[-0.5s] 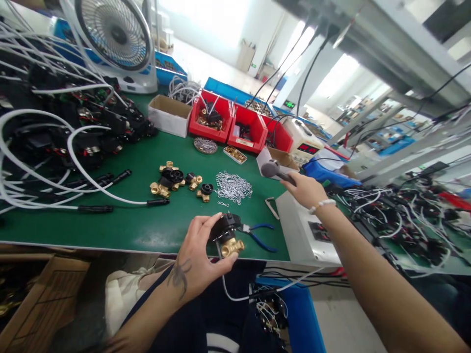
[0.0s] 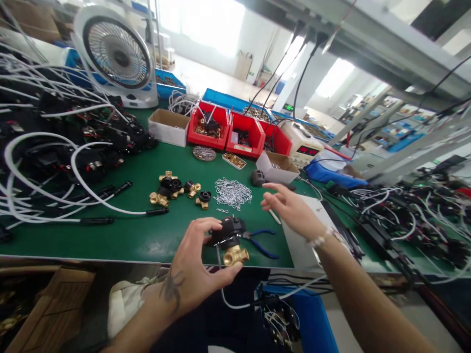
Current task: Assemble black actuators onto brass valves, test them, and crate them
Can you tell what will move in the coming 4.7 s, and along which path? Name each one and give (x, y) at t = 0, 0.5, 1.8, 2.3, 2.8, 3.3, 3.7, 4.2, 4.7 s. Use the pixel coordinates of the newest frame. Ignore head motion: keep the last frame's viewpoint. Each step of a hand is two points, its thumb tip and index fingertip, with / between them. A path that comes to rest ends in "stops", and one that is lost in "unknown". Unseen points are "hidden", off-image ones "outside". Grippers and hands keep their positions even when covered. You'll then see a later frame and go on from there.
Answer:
blue-handled cutting pliers: (259, 241) hidden (254, 244) (284, 247) (260, 255) (258, 249) (252, 241) hidden hidden
black actuator with brass valve attached: (230, 240) (265, 253) (230, 242) (229, 245) (229, 246) (229, 244) (227, 241) (251, 252) (253, 252)
left hand: (233, 258)/(223, 231) (270, 284)/(261, 260) (233, 259)/(220, 244) (233, 262)/(221, 248) (232, 263)/(222, 251) (231, 263)/(219, 247) (233, 264)/(216, 238) (239, 261)/(243, 263) (242, 255)/(237, 227)
right hand: (261, 195)/(260, 188) (276, 257)/(268, 220) (249, 252)/(254, 235) (268, 250)/(263, 245) (264, 260)/(256, 253) (262, 255)/(254, 248) (247, 246)/(252, 225) (258, 260)/(258, 218) (265, 258)/(259, 222)

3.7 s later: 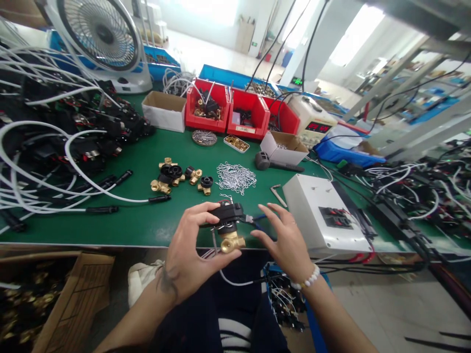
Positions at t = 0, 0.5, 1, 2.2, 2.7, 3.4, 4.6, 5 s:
black actuator with brass valve attached: (230, 224) (254, 233) (257, 234) (266, 241) (257, 232) (236, 222) (235, 214) (232, 216)
left hand: (236, 245)/(219, 221) (242, 242)/(246, 244) (245, 236)/(239, 209) (254, 212)/(264, 215) (244, 210)/(252, 211) (220, 202)/(233, 201) (216, 199)/(226, 194) (214, 202)/(222, 190)
right hand: (252, 228)/(257, 207) (262, 241)/(262, 199) (269, 239)/(264, 203) (306, 184)/(307, 185) (301, 184)/(309, 187) (311, 176)/(312, 188) stops

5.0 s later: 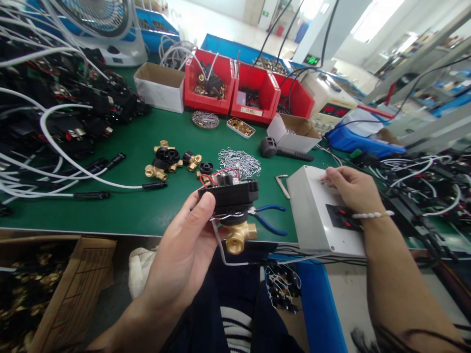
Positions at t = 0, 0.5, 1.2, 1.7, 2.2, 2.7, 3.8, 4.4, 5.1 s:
black actuator with brass valve attached: (233, 208) (234, 213) (236, 216) (224, 201) (225, 210) (227, 211) (227, 212) (204, 235) (207, 238)
left hand: (212, 191)/(222, 178) (210, 198)/(238, 199) (210, 199)/(236, 203) (246, 216)/(236, 190) (211, 193)/(230, 197) (212, 196)/(234, 196) (205, 198)/(235, 200) (213, 217)/(241, 222) (204, 206)/(247, 230)
right hand: (322, 167)/(323, 181) (336, 161)/(327, 182) (325, 164)/(323, 178) unknown

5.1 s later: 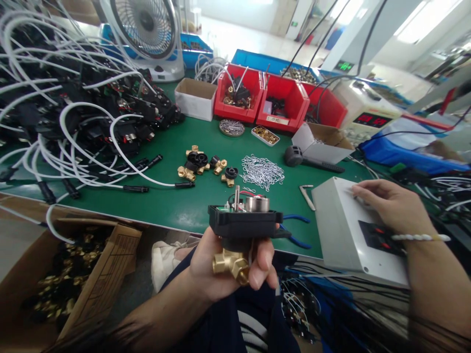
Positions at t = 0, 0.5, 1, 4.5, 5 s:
black actuator with brass valve attached: (241, 235) (262, 227) (264, 220) hidden hidden
left hand: (241, 207)/(279, 234) (251, 203)/(272, 210) (257, 200)/(258, 195) unknown
right hand: (349, 190)/(354, 192) (349, 188)/(356, 189) (345, 189)/(353, 190) (330, 348)/(331, 341) (307, 253)/(302, 256)

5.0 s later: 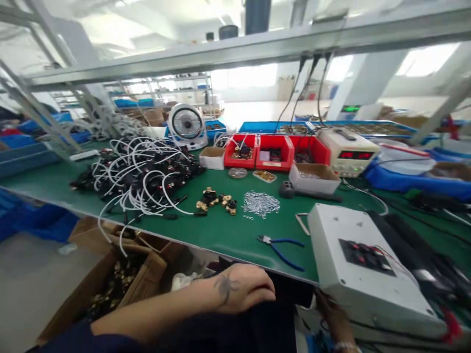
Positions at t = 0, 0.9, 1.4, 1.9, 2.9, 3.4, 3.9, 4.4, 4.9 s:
open black actuator with white cable: hidden (191, 193) (239, 225) (224, 226) (224, 226) (224, 226) (224, 226) (233, 233) (230, 246)
white test cable with black connector: hidden hidden (271, 265) (260, 256) (290, 279) (290, 281) (288, 296) (270, 307) hidden
left hand: (281, 308)/(277, 310) (172, 144)/(176, 148) (221, 211)/(217, 218) (239, 271)/(240, 265) (251, 276)/(262, 287) (251, 275)/(258, 288) (244, 250)/(244, 243) (241, 245)/(232, 218) (238, 281)/(230, 224)

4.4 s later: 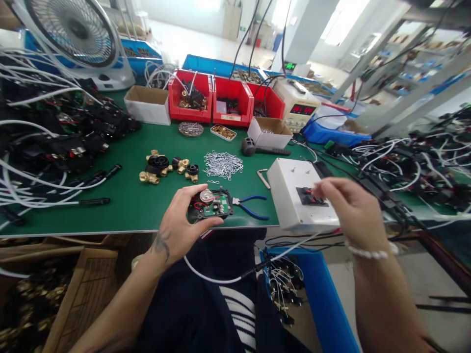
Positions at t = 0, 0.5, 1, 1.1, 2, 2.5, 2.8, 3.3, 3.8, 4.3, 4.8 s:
blue-handled cutting pliers: (249, 206) (249, 206) (249, 206) (249, 206) (249, 206) (249, 206) (249, 206) (249, 206) (249, 206) (244, 203) (241, 217)
open black actuator with white cable: (210, 205) (221, 227) (217, 231) (217, 231) (208, 220) (199, 207) stops
brass valve with black collar: (151, 175) (151, 175) (151, 175) (151, 175) (151, 175) (153, 179) (154, 181) (198, 219) (199, 227) (215, 239) (207, 231)
left hand: (221, 215)/(206, 187) (232, 259)/(216, 198) (234, 266)/(214, 196) (234, 267)/(214, 195) (212, 225)/(213, 202) (174, 175)/(169, 172) (164, 178)/(156, 173) (214, 229)/(201, 203) (189, 206)/(194, 214) (218, 228)/(222, 232) (205, 224)/(223, 224)
right hand: (314, 187)/(309, 189) (301, 163)/(293, 171) (303, 164)/(294, 171) (303, 164)/(294, 171) (209, 245)/(217, 202) (201, 211)/(210, 194) (213, 209)/(216, 195) (203, 237)/(207, 206) (205, 245)/(209, 215) (243, 206)/(247, 207) (254, 205)/(245, 219)

